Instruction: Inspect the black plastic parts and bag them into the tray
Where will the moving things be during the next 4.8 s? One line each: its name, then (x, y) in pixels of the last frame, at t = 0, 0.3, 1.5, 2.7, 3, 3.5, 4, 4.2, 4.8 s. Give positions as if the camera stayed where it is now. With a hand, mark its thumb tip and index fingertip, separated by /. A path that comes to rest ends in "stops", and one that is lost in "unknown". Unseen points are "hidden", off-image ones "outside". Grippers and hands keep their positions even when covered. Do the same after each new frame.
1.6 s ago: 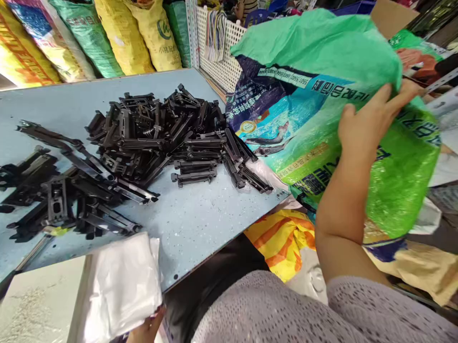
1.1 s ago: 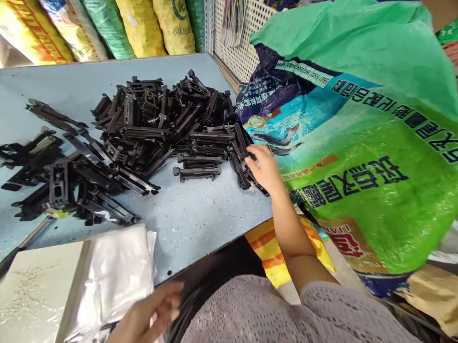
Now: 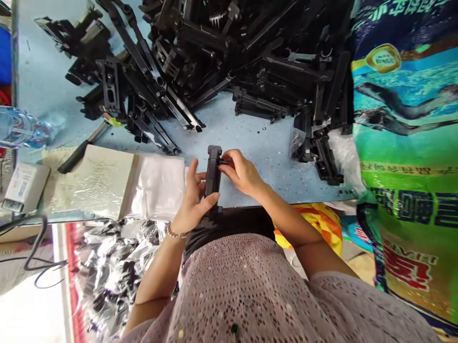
black plastic folding bracket: (213, 181) (215, 182) (211, 187) (197, 209) (193, 206) (191, 201) (188, 197) (184, 196) (177, 193)
left hand: (210, 195)/(195, 163) (216, 197)/(198, 162) (208, 203)/(202, 167) (197, 219)/(189, 187) (196, 216)/(181, 184) (193, 216)/(185, 189) (193, 211)/(181, 184) (190, 208)/(178, 183) (184, 203)/(175, 182)
right hand: (210, 167)/(212, 164) (215, 153)/(217, 167) (213, 188)/(226, 195) (203, 206)/(217, 217) (204, 191)/(209, 217) (198, 201)/(211, 202) (196, 190)/(207, 199) (193, 183)/(200, 199) (187, 188)/(198, 191)

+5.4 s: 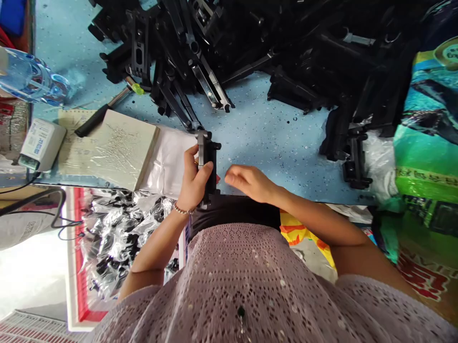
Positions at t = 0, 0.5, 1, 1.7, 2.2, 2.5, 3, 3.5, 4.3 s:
black plastic folding bracket: (207, 169) (266, 163) (295, 178) stops
black plastic folding bracket: (293, 93) (298, 87) (247, 143) (230, 149) (277, 176) stops
black plastic folding bracket: (213, 87) (213, 87) (213, 87) (213, 87) (209, 127) (239, 161) (229, 142) (261, 168) (261, 168)
black plastic folding bracket: hidden hidden hidden hidden hidden hidden hidden (335, 62) (232, 150)
left hand: (206, 166)/(197, 148) (248, 160)/(240, 148) (239, 141)/(242, 136) (229, 148)/(217, 133) (194, 124)/(203, 120) (235, 143)/(230, 144) (228, 142)/(213, 115) (243, 155)/(228, 122) (236, 160)/(209, 123)
right hand: (214, 177)/(220, 186) (286, 87)/(285, 87) (260, 116)/(253, 130) (228, 152)/(235, 156) (220, 132)/(224, 151) (233, 121)/(239, 132) (252, 134)/(251, 142) (313, 65)/(311, 56) (251, 108)/(243, 142)

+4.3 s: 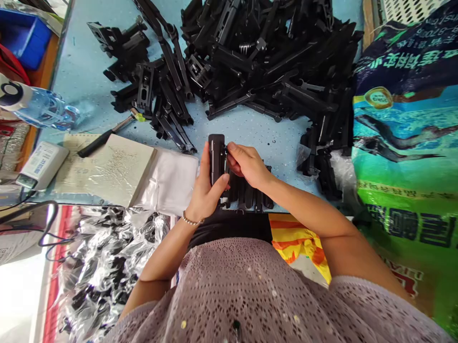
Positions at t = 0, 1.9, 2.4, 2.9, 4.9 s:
black plastic folding bracket: (218, 169) (213, 178) (212, 167) (231, 150) (231, 150)
black plastic folding bracket: hidden hidden hidden (295, 92) (199, 162)
left hand: (220, 177)/(198, 147) (210, 187)/(201, 157) (212, 170)/(200, 143) (214, 176)/(205, 165) (192, 147)/(196, 145)
right hand: (228, 138)/(226, 163) (215, 159)/(227, 175) (215, 149)/(222, 161) (291, 85)/(290, 90) (201, 197)/(213, 193)

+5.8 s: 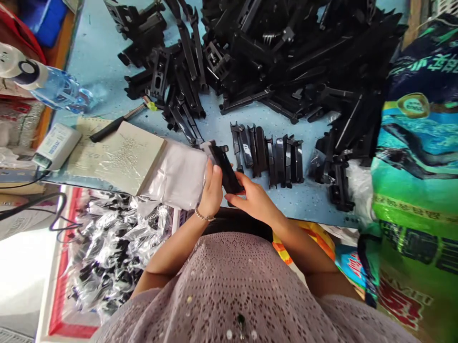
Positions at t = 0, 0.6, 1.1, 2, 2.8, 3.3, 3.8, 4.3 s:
black plastic folding bracket: (242, 147) (242, 147) (242, 147) (242, 147) (242, 147) (242, 147) (243, 149) (226, 158)
black plastic folding bracket: (223, 168) (197, 165) (188, 162) (193, 162) (168, 178) hidden hidden hidden
small clear plastic bag: (179, 174) (175, 179) (169, 184) (169, 179) (144, 184) hidden hidden hidden
left hand: (204, 168)/(214, 161) (164, 175)/(163, 178) (168, 185)/(159, 177) (145, 185)/(157, 177) (187, 227)/(196, 212) unknown
right hand: (221, 199)/(221, 175) (200, 187)/(191, 185) (190, 175)/(182, 177) (198, 177)/(191, 176) (186, 219)/(183, 189) (184, 208)/(180, 203) (237, 158)/(244, 155) (211, 179)/(212, 175)

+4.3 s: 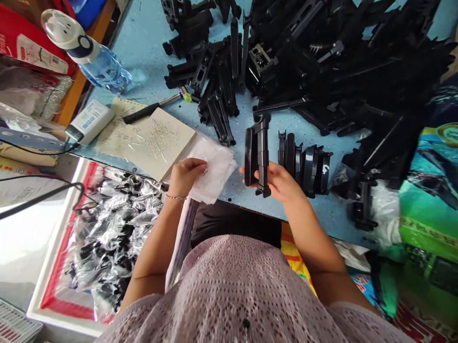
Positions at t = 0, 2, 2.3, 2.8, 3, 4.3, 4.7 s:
black plastic folding bracket: (306, 169) (306, 169) (306, 169) (306, 169) (306, 169) (306, 169) (272, 168)
black plastic folding bracket: (288, 154) (288, 154) (260, 162) (255, 154) (217, 156) hidden hidden
right hand: (247, 173)/(243, 170) (284, 147)/(269, 139) (264, 162)/(258, 156) (251, 173)/(236, 171) (222, 169)/(211, 171) (290, 159)/(272, 149) (277, 173)/(271, 160)

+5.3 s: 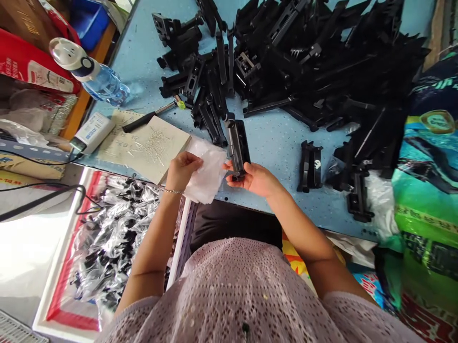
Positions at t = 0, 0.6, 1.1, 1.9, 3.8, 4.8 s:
black plastic folding bracket: (310, 166) (310, 166) (310, 166) (310, 166) (298, 163) (223, 162)
black plastic folding bracket: (238, 148) (231, 151) (217, 150) (204, 148) hidden hidden
left hand: (197, 164)/(188, 164) (192, 173)/(178, 170) (195, 173)/(189, 171) (187, 169)/(187, 168) (181, 222)/(176, 227) (188, 175)/(187, 175)
right hand: (236, 166)/(222, 166) (225, 171)/(220, 169) (222, 162)/(212, 165) (211, 163)/(201, 166) (289, 177)/(287, 173) (217, 171)/(217, 176)

